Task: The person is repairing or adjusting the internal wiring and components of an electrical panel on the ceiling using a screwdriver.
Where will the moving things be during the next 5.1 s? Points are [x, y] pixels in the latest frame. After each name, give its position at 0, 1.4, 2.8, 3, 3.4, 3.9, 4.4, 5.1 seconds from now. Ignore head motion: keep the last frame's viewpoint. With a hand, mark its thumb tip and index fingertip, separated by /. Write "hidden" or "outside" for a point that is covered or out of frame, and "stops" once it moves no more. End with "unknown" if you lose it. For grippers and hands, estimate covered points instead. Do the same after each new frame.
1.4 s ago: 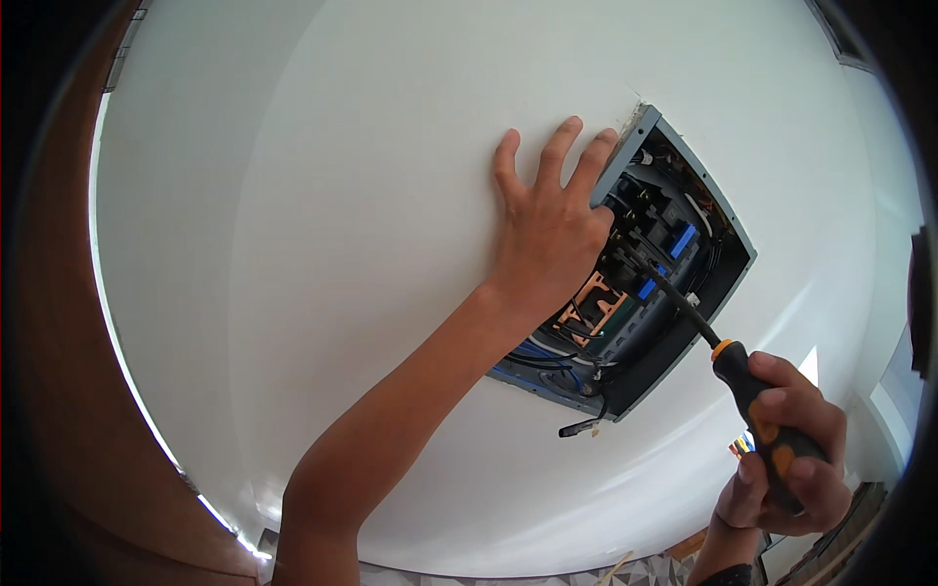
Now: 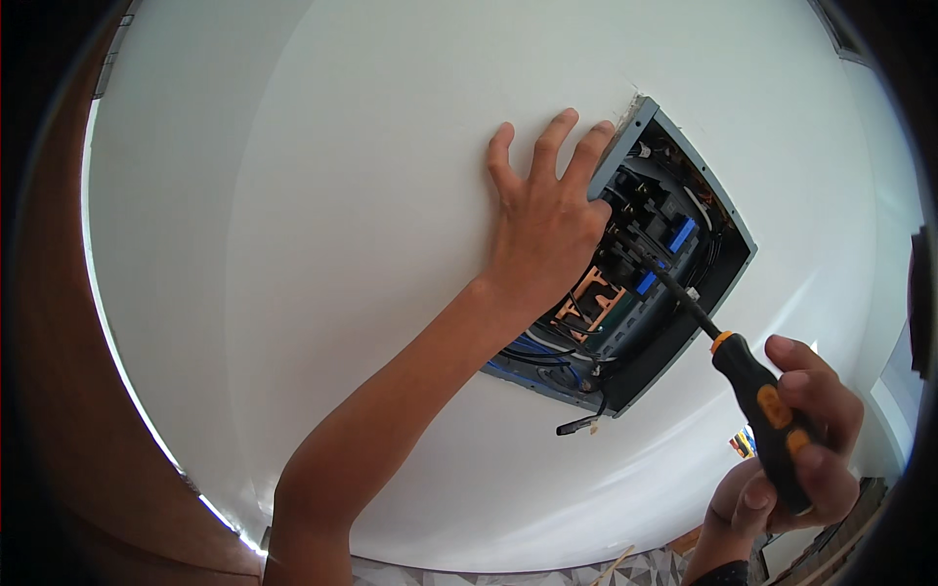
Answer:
black and orange screwdriver: [737, 363] [759, 343] [767, 332] [762, 339] [759, 334] [777, 323] [754, 331] [759, 325]
right hand: [764, 496]/[835, 444] [793, 422]/[864, 389] [765, 452]/[863, 377] [769, 441]/[851, 397] [775, 414]/[841, 370] [793, 414]/[860, 353] [787, 443]/[874, 349] [778, 414]/[851, 353]

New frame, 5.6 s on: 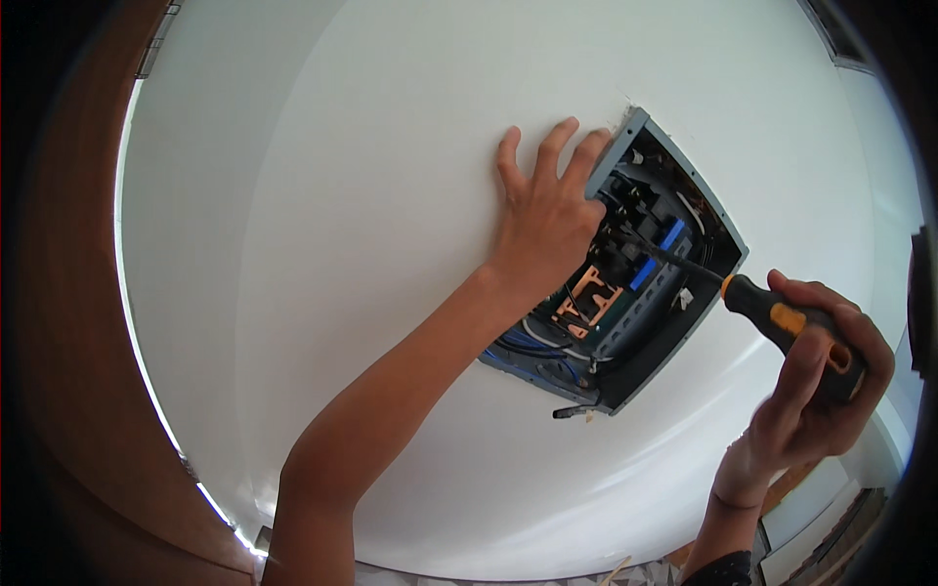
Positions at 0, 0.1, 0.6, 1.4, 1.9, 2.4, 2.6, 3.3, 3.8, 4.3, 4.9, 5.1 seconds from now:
black and orange screwdriver: [744, 297] [743, 292] [737, 303] [725, 314] [717, 313] [709, 327] [721, 314] [700, 328] [718, 327] [703, 327] [717, 302] [724, 300]
right hand: [788, 338]/[830, 315] [801, 326]/[844, 297] [761, 371]/[821, 336] [746, 391]/[798, 338] [736, 412]/[776, 345] [724, 413]/[761, 356] [751, 394]/[777, 336] [690, 418]/[738, 378] [713, 407]/[745, 415] [715, 404]/[754, 402] [737, 423]/[812, 335] [752, 394]/[817, 319]

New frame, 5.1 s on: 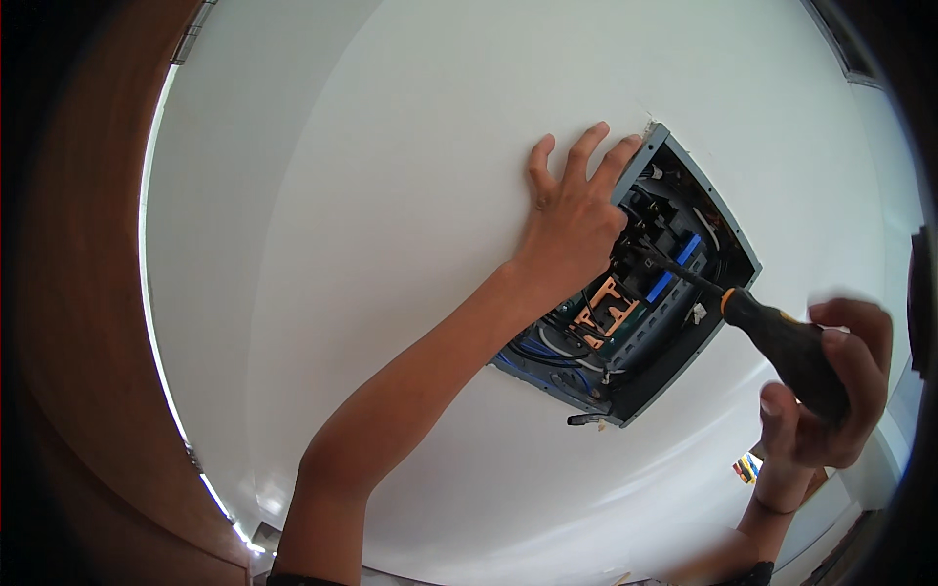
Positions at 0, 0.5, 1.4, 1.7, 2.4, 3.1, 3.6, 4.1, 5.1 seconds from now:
black and orange screwdriver: [744, 312] [753, 297] [747, 298] [791, 335] [776, 326] [758, 324] [754, 322] [748, 312] [729, 305]
right hand: [768, 406]/[832, 332] [757, 366]/[841, 291] [785, 331]/[843, 298] [837, 409]/[882, 377] [814, 370]/[856, 359] [783, 390]/[830, 374] [773, 382]/[828, 366] [773, 346]/[830, 330] [896, 384]/[813, 374]

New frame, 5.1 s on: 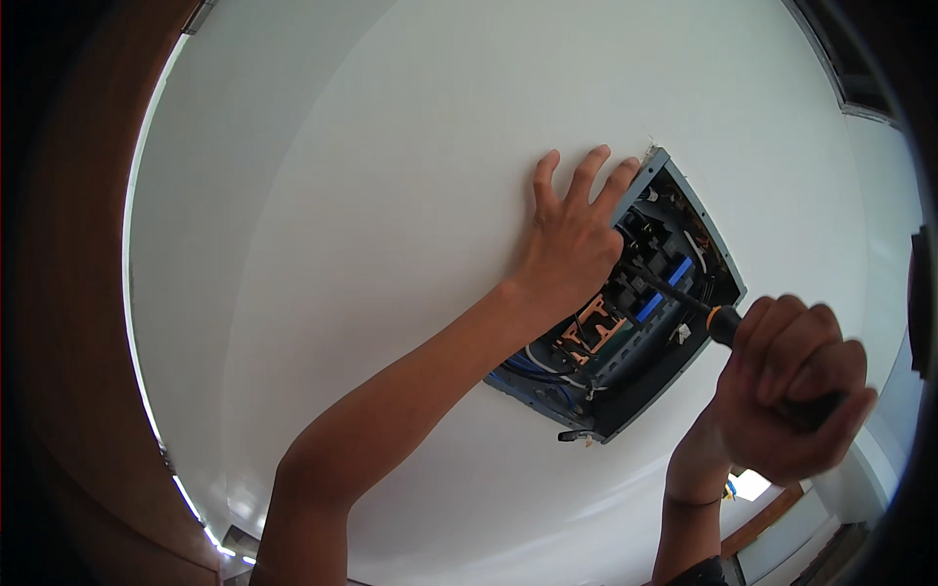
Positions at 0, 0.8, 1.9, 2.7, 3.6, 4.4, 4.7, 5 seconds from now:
black and orange screwdriver: [725, 325] [748, 309] [720, 335] [742, 357] [781, 326] [755, 320] [744, 331] [745, 331]
left hand: [600, 245]/[598, 256] [601, 244]/[598, 255] [602, 244]/[603, 253] [754, 350]/[723, 354] [680, 431]/[679, 377] [707, 303]/[745, 289] [707, 326]/[745, 305] [707, 322]/[744, 306]
right hand: [880, 393]/[802, 388] [890, 360]/[835, 378] [848, 437]/[793, 420] [823, 445]/[785, 459] [875, 338]/[828, 359] [845, 387]/[811, 395] [853, 410]/[803, 443] [848, 376]/[810, 416]

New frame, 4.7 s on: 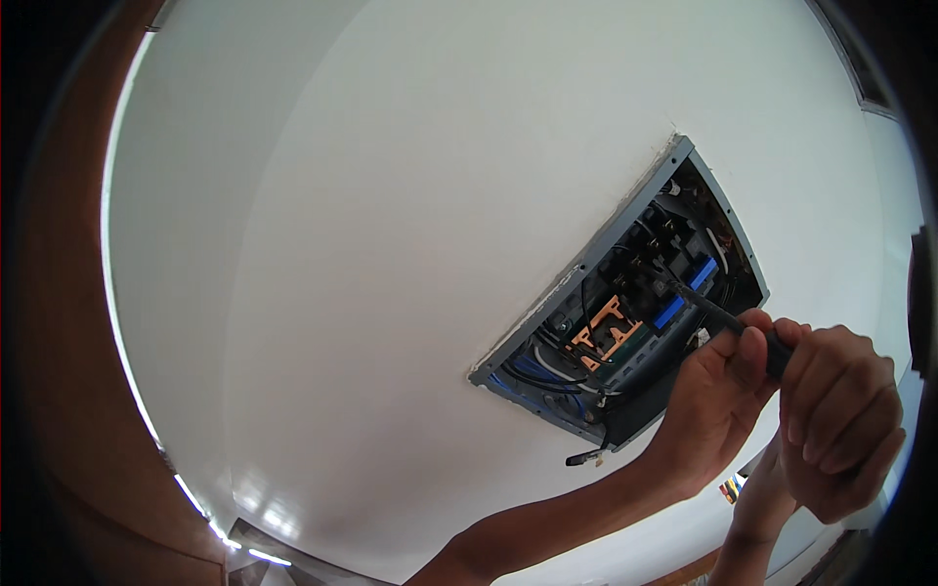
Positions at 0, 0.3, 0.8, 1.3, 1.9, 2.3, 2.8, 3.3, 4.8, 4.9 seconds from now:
black and orange screwdriver: [774, 350] [775, 350] [775, 351] [774, 344] [772, 340] [777, 349] [818, 332] [765, 513] [589, 585] [591, 585]
thin black wire: [583, 296] [583, 296] [583, 296] [583, 296] [583, 296] [583, 296] [583, 296] [551, 326] [530, 311] [533, 306]
left hand: [732, 341]/[773, 318] [732, 336]/[772, 318] [756, 365]/[775, 324] [750, 352]/[777, 314] [753, 356]/[770, 308] [755, 364]/[769, 314] [770, 380]/[801, 333] [528, 322]/[564, 317] [529, 309]/[548, 291] [527, 305]/[554, 291]
right hand: [882, 453]/[824, 480] [884, 416]/[836, 453] [853, 451]/[813, 458] [870, 473]/[827, 473] [877, 452]/[832, 451] [881, 439]/[824, 472] unknown

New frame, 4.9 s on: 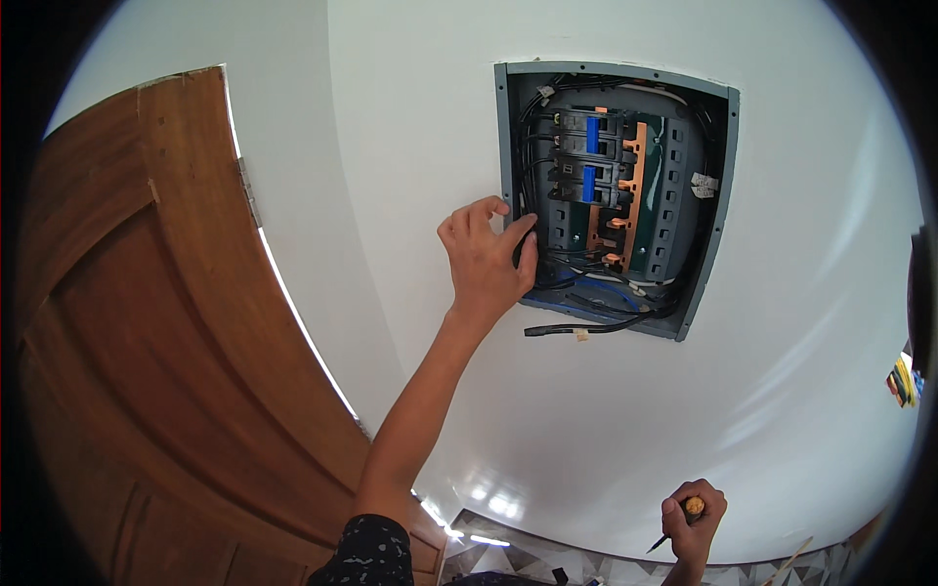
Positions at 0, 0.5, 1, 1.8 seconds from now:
black and orange screwdriver: [686, 514] [679, 513] [704, 436] [678, 223]
thin black wire: [535, 234] [526, 222] [523, 219] hidden
left hand: [525, 236]/[532, 217] [530, 216]/[526, 206] [521, 203]/[507, 199] [538, 236]/[546, 209]
right hand: [667, 497]/[677, 506] [653, 500]/[666, 507] [685, 409]/[676, 389] [655, 237]/[668, 217]

